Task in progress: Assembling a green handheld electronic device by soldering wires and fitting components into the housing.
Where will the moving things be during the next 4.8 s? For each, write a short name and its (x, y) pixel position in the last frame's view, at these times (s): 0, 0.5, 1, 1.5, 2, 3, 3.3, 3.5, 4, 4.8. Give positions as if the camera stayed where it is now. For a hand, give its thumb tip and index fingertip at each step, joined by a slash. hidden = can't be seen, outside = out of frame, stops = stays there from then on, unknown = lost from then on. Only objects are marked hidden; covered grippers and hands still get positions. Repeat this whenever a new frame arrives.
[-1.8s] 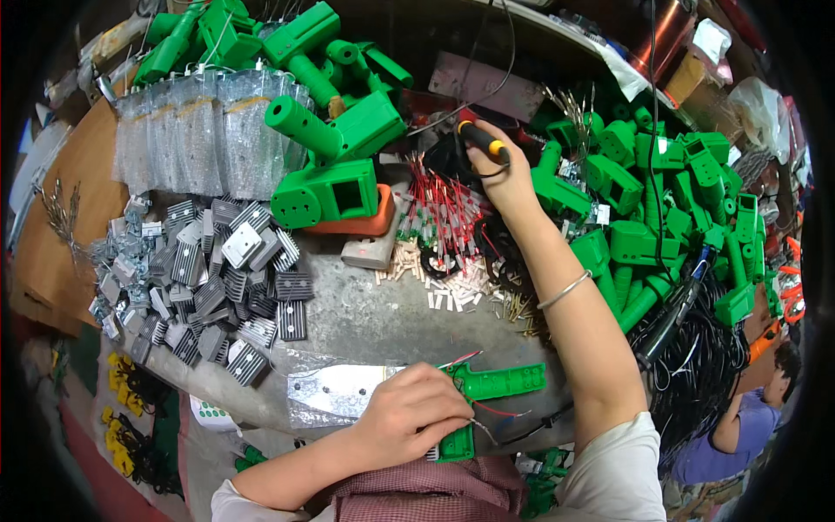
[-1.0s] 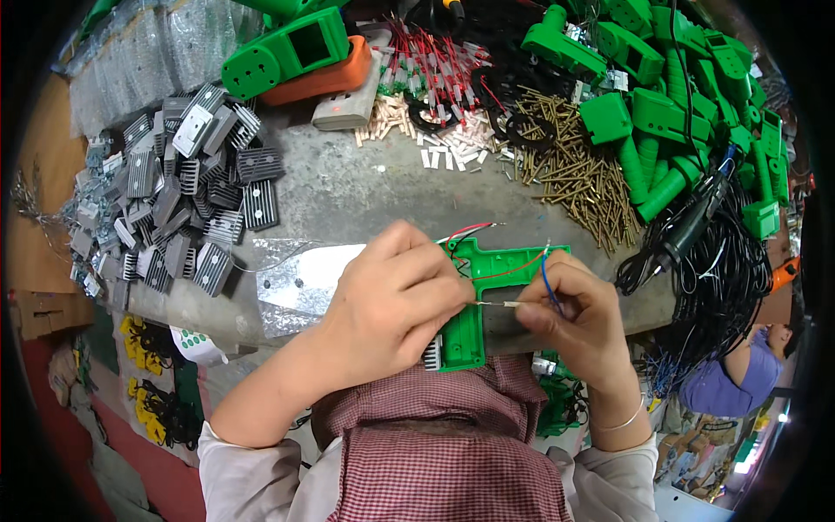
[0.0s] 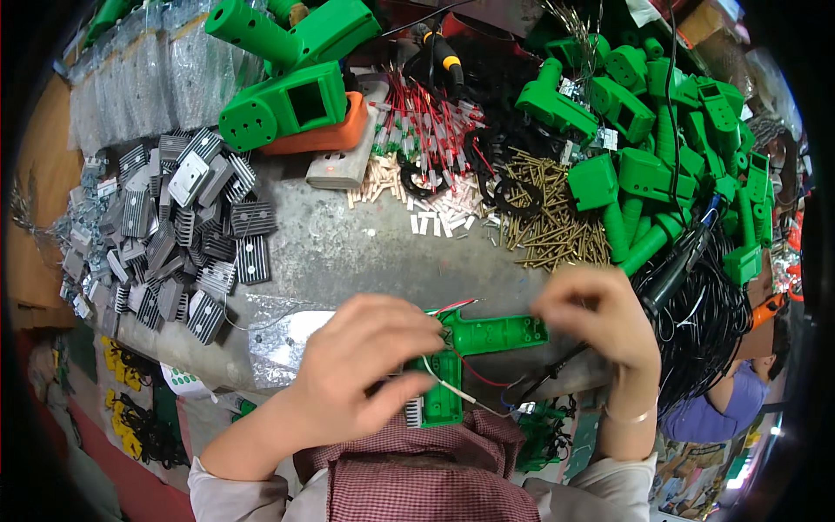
open green device housing with metal heating plate: (450, 339) (460, 338) (459, 336) (457, 336) (456, 339) (447, 334) (462, 323) (466, 320) (489, 323) (490, 318)
small white insulating sleeve: hidden hidden (486, 269) (490, 289) (465, 309) (508, 241) (518, 384) (529, 370) (553, 336) (530, 343)
left hand: (433, 374)/(435, 348) (451, 311)/(445, 306) (444, 309)/(442, 302) (447, 310)/(443, 303) (444, 320)/(440, 297) (435, 341)/(433, 298) (479, 417)/(488, 364) (489, 383)/(490, 358) (480, 346)/(482, 339) (481, 348)/(487, 339)
right hand: (533, 326)/(528, 308) (454, 218)/(457, 208) (489, 261)/(489, 255) (495, 288)/(491, 273) (474, 314)/(471, 302) (512, 248)/(515, 239) (519, 384)/(519, 374) (519, 366)/(521, 361) (551, 333)/(556, 315) (534, 341)/(533, 323)

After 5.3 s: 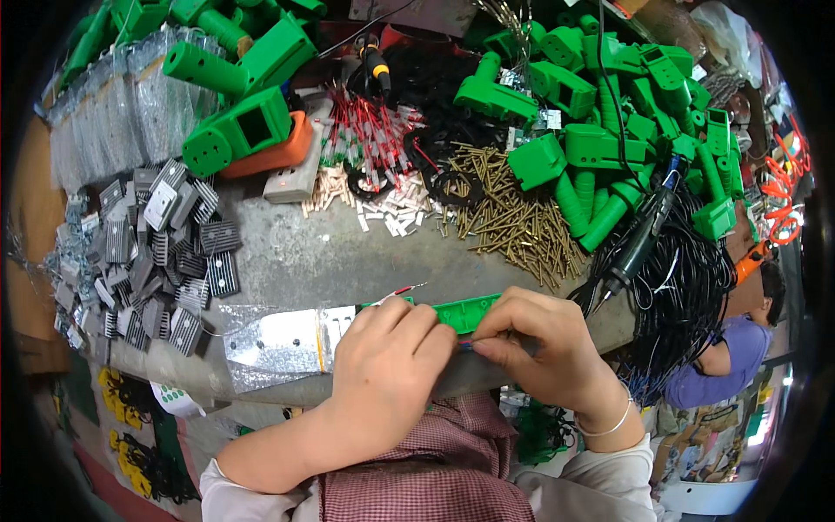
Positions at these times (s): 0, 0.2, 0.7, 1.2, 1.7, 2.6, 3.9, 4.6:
open green device housing with metal heating plate: (450, 316) (428, 318) (422, 327) (420, 334) (410, 329) (400, 332) stops
black power cord: (524, 342) (516, 332) (519, 295) (524, 308) stops
small white insulating sleeve: (438, 291) (421, 281) stops
green plastic housing shell: (493, 97) (493, 97) (493, 97) (493, 97) (493, 97) (469, 82) (475, 117) (470, 108)
left hand: (446, 362)/(448, 337) (432, 369)/(422, 325) (397, 329)/(398, 319) (384, 328)/(398, 317) (379, 327)/(390, 314) (512, 127)/(540, 96) (496, 78)/(515, 48) (480, 61)/(489, 50)
right hand: (477, 351)/(485, 332) (511, 353)/(521, 324) (515, 296)/(512, 289) (542, 106)/(539, 107) (558, 105)/(558, 105) (555, 135)/(557, 134) (549, 135)/(548, 125) (560, 138)/(561, 136)

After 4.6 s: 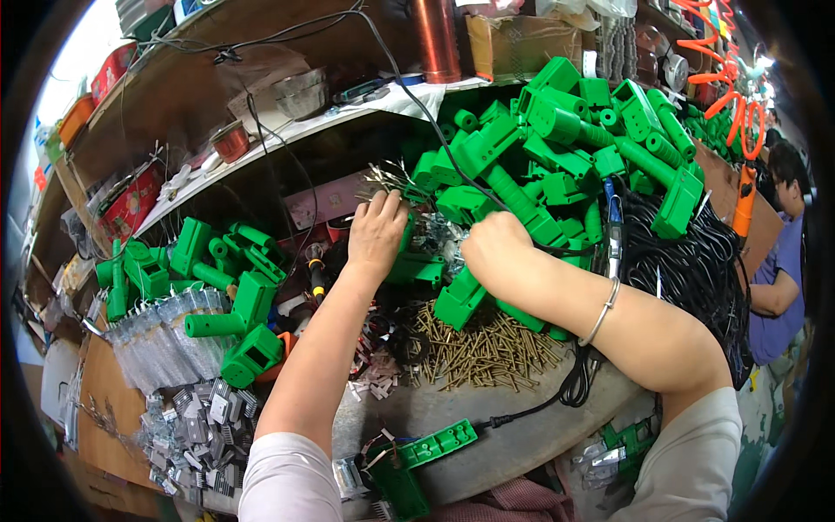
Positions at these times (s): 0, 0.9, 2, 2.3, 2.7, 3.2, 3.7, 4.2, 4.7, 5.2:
open green device housing with metal heating plate: (389, 465) (409, 498) (405, 467) (403, 471) (399, 473) (396, 477) (388, 498) (368, 512) (370, 507) (382, 475)
green plastic housing shell: (412, 265) (334, 317) hidden hidden hidden hidden hidden hidden hidden hidden
left hand: (397, 222)/(399, 209) (402, 452)/(396, 427) (375, 502)/(352, 441) (358, 501)/(342, 448) (353, 504)/(339, 451) (368, 500)/(353, 450) (366, 512)/(332, 459) (325, 475)/(324, 465) (349, 511)/(317, 462) (365, 494)/(340, 449)
right hand: (482, 257)/(485, 253) (490, 472)/(463, 444) (532, 472)/(499, 462) (525, 483)/(480, 465) (500, 481)/(459, 473) (486, 479)/(460, 481) (504, 504)/(458, 505) outside outside (455, 507)/(404, 479)

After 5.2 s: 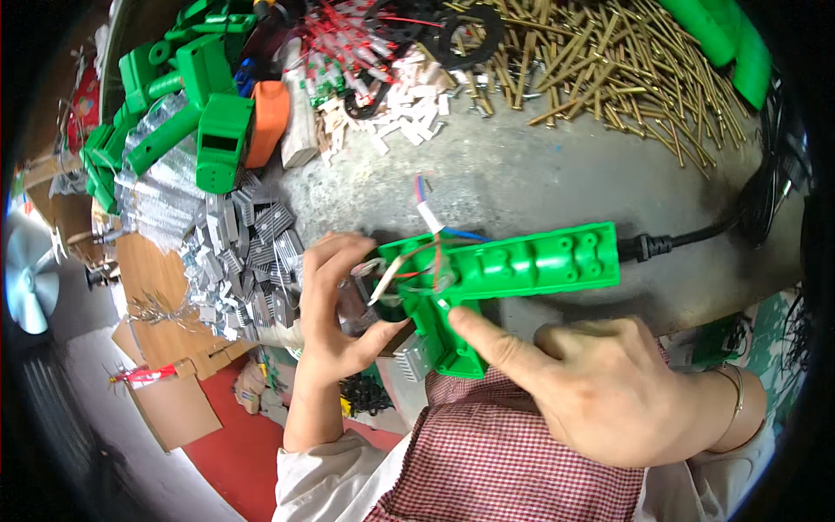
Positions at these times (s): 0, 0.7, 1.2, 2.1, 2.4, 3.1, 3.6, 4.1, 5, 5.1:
open green device housing with metal heating plate: (437, 281) (450, 268) (462, 253) (446, 260) (446, 260) (442, 255) (415, 267) (421, 261) (410, 264) (413, 262)
small metal and ceramic thermostat: hidden hidden hidden (477, 422) (473, 429) (468, 320) (437, 306) (442, 309) (462, 317) (455, 313)
left hand: (408, 320)/(366, 248) (414, 305)/(410, 279) (415, 298)/(405, 265) (463, 391)/(467, 381) (483, 390)/(485, 383) (503, 369)/(478, 348) (499, 367)/(429, 325) (496, 365)/(442, 313) (493, 364)/(459, 346) (494, 358)/(458, 337)
right hand: (533, 385)/(456, 327) (513, 338)/(459, 282) (513, 336)/(451, 283) (467, 429)/(470, 307) (470, 428)/(470, 306) (530, 333)/(467, 292) (486, 316)/(463, 283) (495, 335)/(455, 291) (523, 302)/(497, 293) (522, 309)/(492, 299)

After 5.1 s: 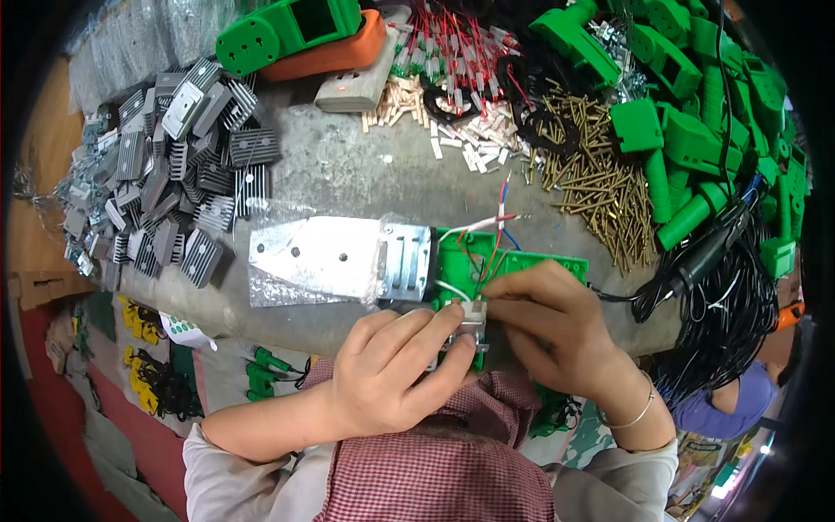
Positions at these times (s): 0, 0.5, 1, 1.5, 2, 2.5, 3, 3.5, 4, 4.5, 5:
soldering iron with black and yellow handle: hidden outside (658, 40) (633, 231) (595, 232) stops
open green device housing with metal heating plate: (465, 266) (479, 276) (474, 270) stops
thin solder wire: hidden hidden hidden (289, 190) (329, 193) (335, 192) (342, 195) (429, 218) (353, 194) stops
left hand: (462, 372)/(465, 343) (455, 360)/(476, 338) (395, 355)/(398, 334) (341, 292)/(335, 283) (409, 288)/(418, 273) (415, 291)/(423, 276) (422, 295)/(431, 282) (472, 258)/(470, 249) (456, 268)/(468, 241) (459, 265)/(470, 236) (457, 264)/(463, 238)
right hand: (508, 330)/(495, 316) (526, 8)/outside (672, 36)/(674, 24) (681, 198)/(659, 190) (643, 194)/(618, 196) (640, 191)/(615, 195) (638, 193)/(613, 196) (633, 189)/(615, 200) stops

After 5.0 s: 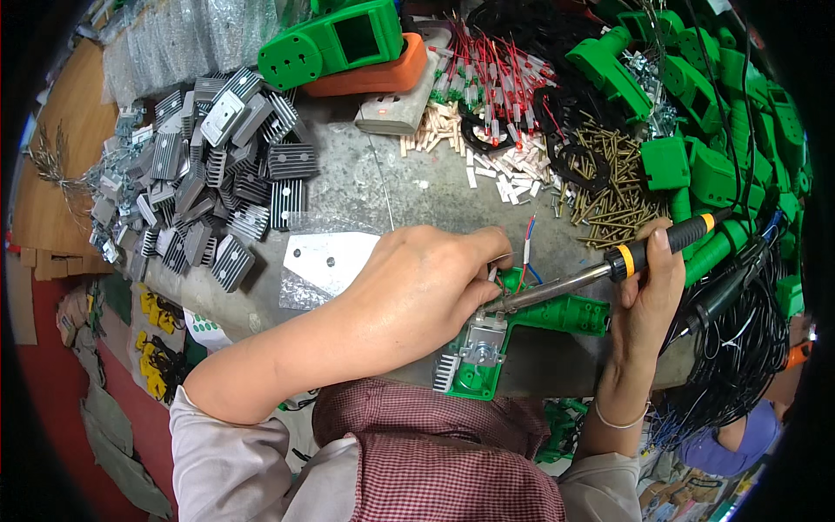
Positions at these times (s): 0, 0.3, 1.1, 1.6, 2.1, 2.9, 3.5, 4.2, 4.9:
soldering iron with black and yellow handle: (617, 264) (631, 263) (633, 268) (632, 269) (633, 271) (632, 269) (632, 269) (634, 269) (625, 263)
thin solder wire: (390, 215) (388, 214) (388, 212) (388, 213) (389, 213) (387, 212) (400, 212) (408, 215) hidden
left hand: (485, 288)/(493, 263) (484, 288)/(493, 263) (485, 292)/(493, 262) (485, 293)/(493, 262) (486, 295)/(496, 263) (454, 309)/(469, 292) (468, 308)/(483, 283) (477, 310)/(496, 285) (530, 260)/(523, 240)
right hand: (659, 224)/(642, 238) (669, 225)/(652, 234) (677, 226)/(659, 241) (677, 228)/(658, 242) (677, 227)/(657, 241) (675, 225)/(656, 238) (679, 228)/(656, 239) (679, 228)/(656, 238) (664, 221)/(647, 231)

